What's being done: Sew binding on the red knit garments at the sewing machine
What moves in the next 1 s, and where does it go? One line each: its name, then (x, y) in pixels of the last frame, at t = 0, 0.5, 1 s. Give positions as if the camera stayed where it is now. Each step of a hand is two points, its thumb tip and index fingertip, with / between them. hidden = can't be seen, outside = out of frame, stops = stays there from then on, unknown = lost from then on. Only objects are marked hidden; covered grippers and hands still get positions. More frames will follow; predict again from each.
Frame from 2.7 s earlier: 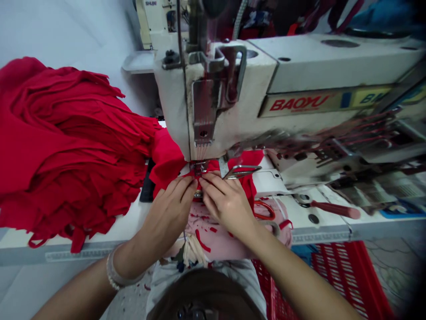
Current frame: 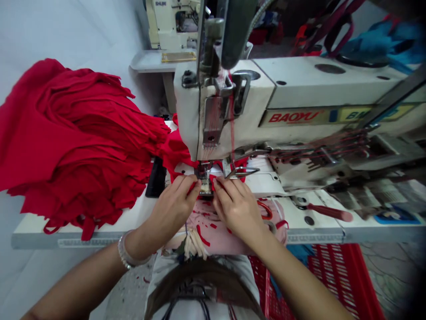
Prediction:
right hand: (215, 194)/(212, 184) (209, 196)/(203, 182) (208, 195)/(205, 181)

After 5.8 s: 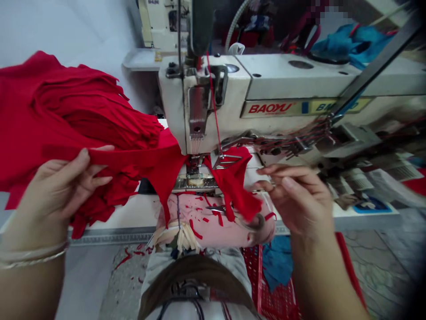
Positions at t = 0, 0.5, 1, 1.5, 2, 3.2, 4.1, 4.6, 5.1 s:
red knit garment: (165, 164) (163, 163) (168, 159) (167, 158) (167, 158) (168, 156) (169, 157) (169, 158) (167, 154)
right hand: (281, 181)/(277, 179) (228, 182)/(226, 183) (226, 188)/(221, 188) (204, 186)/(199, 177) (199, 191)/(194, 181) (197, 180)/(193, 174) (198, 191)/(192, 183) (244, 202)/(244, 206) (202, 190)/(198, 180)

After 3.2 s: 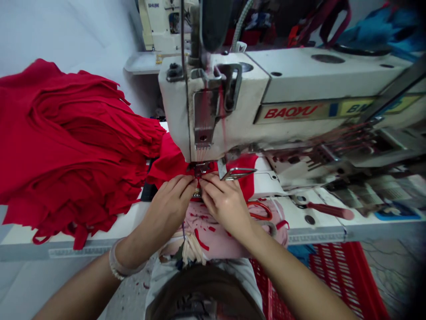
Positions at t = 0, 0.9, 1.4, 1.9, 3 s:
left hand: (189, 192)/(197, 182) (186, 192)/(194, 182) (136, 198)/(134, 200) (196, 189)/(202, 186) (188, 199)/(200, 186)
right hand: (203, 188)/(198, 181) (204, 201)/(198, 191) (256, 213)/(255, 216) (209, 199)/(204, 188) (207, 200)/(202, 187)

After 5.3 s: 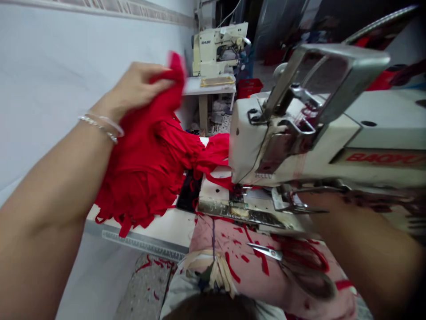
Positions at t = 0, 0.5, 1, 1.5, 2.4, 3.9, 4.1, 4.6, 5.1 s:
red knit garment: (150, 116) (182, 146) (216, 178) (211, 179) (214, 180) stops

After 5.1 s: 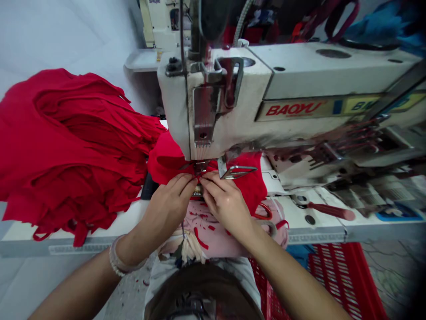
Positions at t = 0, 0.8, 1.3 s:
left hand: (187, 191)/(197, 182) (141, 190)/(139, 192) (191, 190)/(202, 187)
right hand: (205, 188)/(197, 180) (283, 207)/(288, 210) (211, 197)/(205, 185)

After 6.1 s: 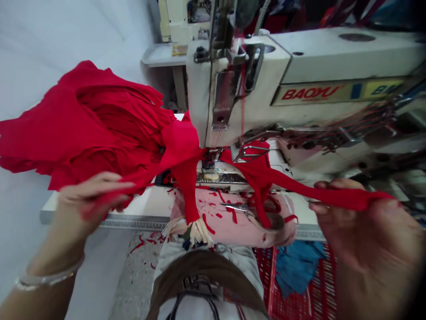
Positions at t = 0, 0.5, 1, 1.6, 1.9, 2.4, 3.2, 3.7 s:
left hand: (125, 193)/(129, 176) (200, 178)/(210, 172) (199, 184)/(206, 171) (197, 182)/(207, 169) (199, 179)/(206, 169) (198, 177)/(207, 169) (187, 173)/(184, 163) (139, 174)/(138, 174)
right hand: (361, 196)/(340, 197) (223, 186)/(217, 175) (217, 186)/(213, 173) (215, 181)/(210, 170) (214, 176)/(208, 166) (217, 174)/(209, 169) (238, 193)/(232, 187) (334, 199)/(335, 211)

